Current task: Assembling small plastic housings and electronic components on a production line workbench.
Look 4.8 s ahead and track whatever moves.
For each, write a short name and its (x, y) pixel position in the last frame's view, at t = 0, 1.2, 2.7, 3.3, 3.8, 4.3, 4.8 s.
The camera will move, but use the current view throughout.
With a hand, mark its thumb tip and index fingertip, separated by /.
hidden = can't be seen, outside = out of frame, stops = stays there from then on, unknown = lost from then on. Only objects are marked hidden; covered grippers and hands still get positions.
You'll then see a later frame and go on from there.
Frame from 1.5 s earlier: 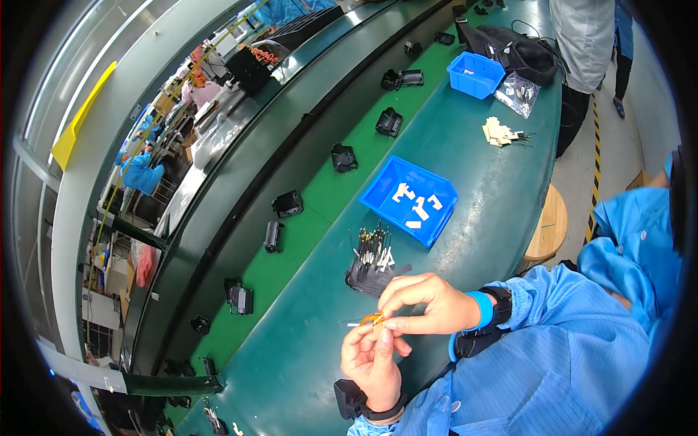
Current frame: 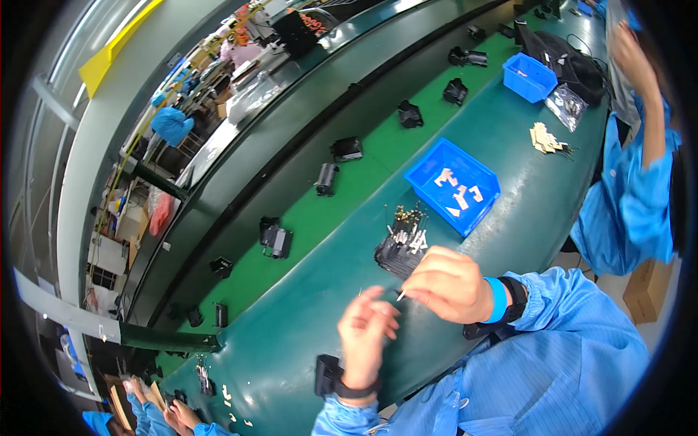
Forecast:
black plastic housing: (278, 242) (394, 317) (395, 308) (401, 308) (404, 308) (407, 305) (409, 305)
flexible antenna with thin wire: (401, 295) (406, 284) (386, 327) stops
left hand: (387, 310)/(381, 293) (370, 337)/(371, 321) (394, 352)/(367, 317) (394, 352)/(365, 321) (396, 352)/(365, 322) (396, 351)/(367, 319) (400, 347)/(369, 319)
right hand: (412, 295)/(411, 290) (416, 289)/(408, 288) (408, 335)/(404, 331) stops

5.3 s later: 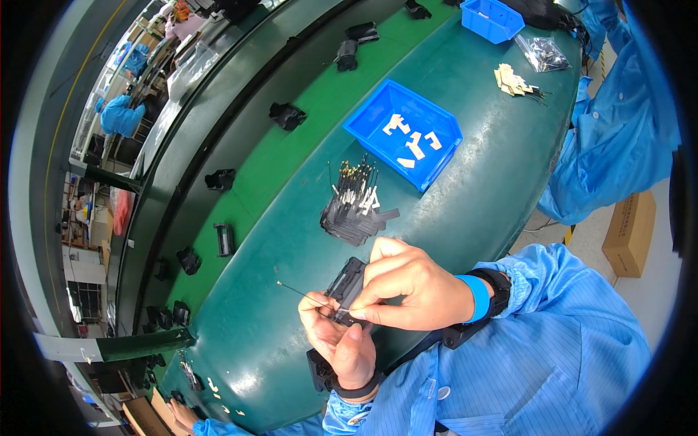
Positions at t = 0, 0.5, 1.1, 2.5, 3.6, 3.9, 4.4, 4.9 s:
left hand: (353, 331)/(318, 298) (352, 328)/(318, 298) (351, 325)/(321, 295) (330, 327)/(320, 298) (335, 322)/(324, 294) stops

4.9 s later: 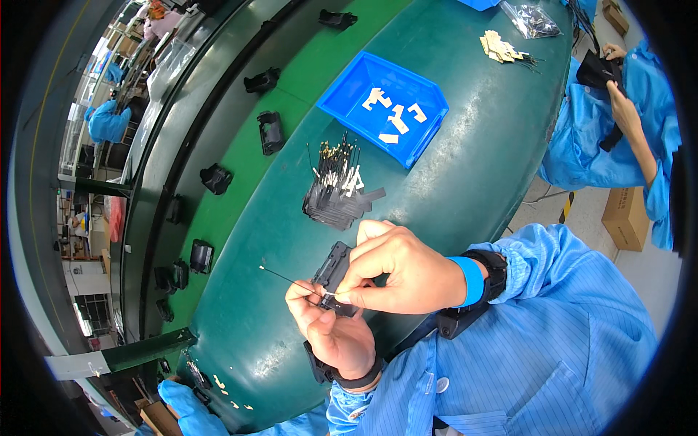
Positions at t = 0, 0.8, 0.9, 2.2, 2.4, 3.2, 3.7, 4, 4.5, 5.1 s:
black plastic housing: (336, 276) (335, 275) (335, 275) (341, 283) (341, 284) (343, 289) stops
flexible antenna with thin wire: (328, 294) (328, 298) (328, 297) (319, 291) (319, 292) (325, 305) (315, 310) (316, 309) (327, 302) (329, 306)
left hand: (318, 315)/(306, 285) (342, 318)/(306, 288) (343, 318)/(306, 288) (338, 317)/(305, 291) (334, 318)/(307, 289) (329, 316)/(313, 296) (322, 317)/(305, 303) (328, 318)/(307, 297) (336, 315)/(313, 295) (334, 315)/(311, 288)
right hand: (348, 301)/(348, 299) (349, 304)/(349, 302) (349, 304)/(349, 302) (362, 317)/(331, 260) (363, 316)/(331, 263) (364, 316)/(328, 273) (361, 316)/(324, 279) (364, 310)/(326, 277) (368, 306)/(328, 277) (369, 310)/(329, 285)

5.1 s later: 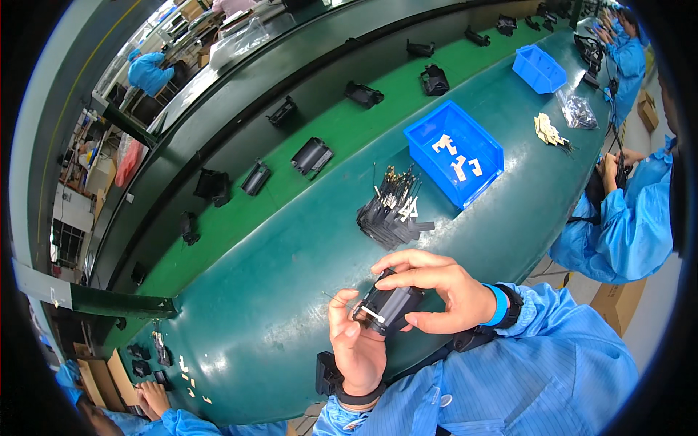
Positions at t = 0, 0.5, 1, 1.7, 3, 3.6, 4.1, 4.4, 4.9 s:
black plastic housing: (388, 303) (391, 308) (373, 294) (372, 293) (372, 290) (403, 276) (384, 272) (216, 219) (219, 187)
flexible antenna with thin wire: (372, 313) (373, 318) (357, 309) (353, 309) (352, 306) (373, 291) hidden hidden hidden
left hand: (375, 322)/(352, 292) (357, 308)/(360, 289) (388, 326)/(346, 287) (383, 333)/(340, 286) (390, 332)/(336, 285) (414, 321)/(352, 271) (341, 301)/(300, 260) (218, 228)/(198, 220) (209, 186)/(203, 185)
right hand: (410, 323)/(384, 290) (411, 328)/(382, 293) (402, 319)/(400, 293) (397, 343)/(396, 338) (451, 238)/(450, 183) (402, 293)/(394, 240) (353, 259)/(357, 249) (417, 230)/(424, 226) (406, 249)/(409, 234)

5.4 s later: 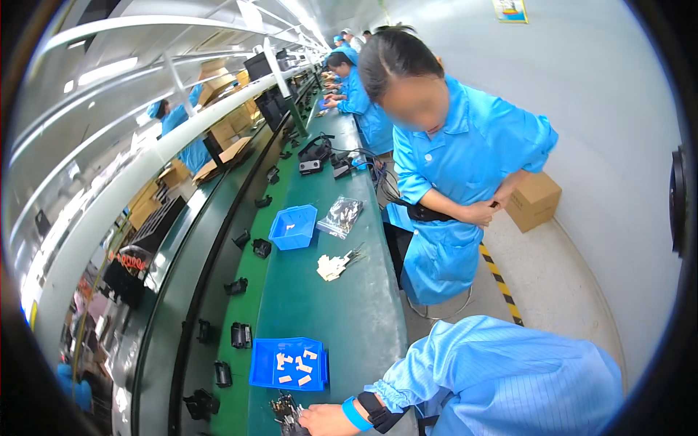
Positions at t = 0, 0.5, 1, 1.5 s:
flexible antenna with thin wire: hidden (306, 416) outside outside
right hand: outside/(321, 434) (328, 428)/(326, 424) outside outside

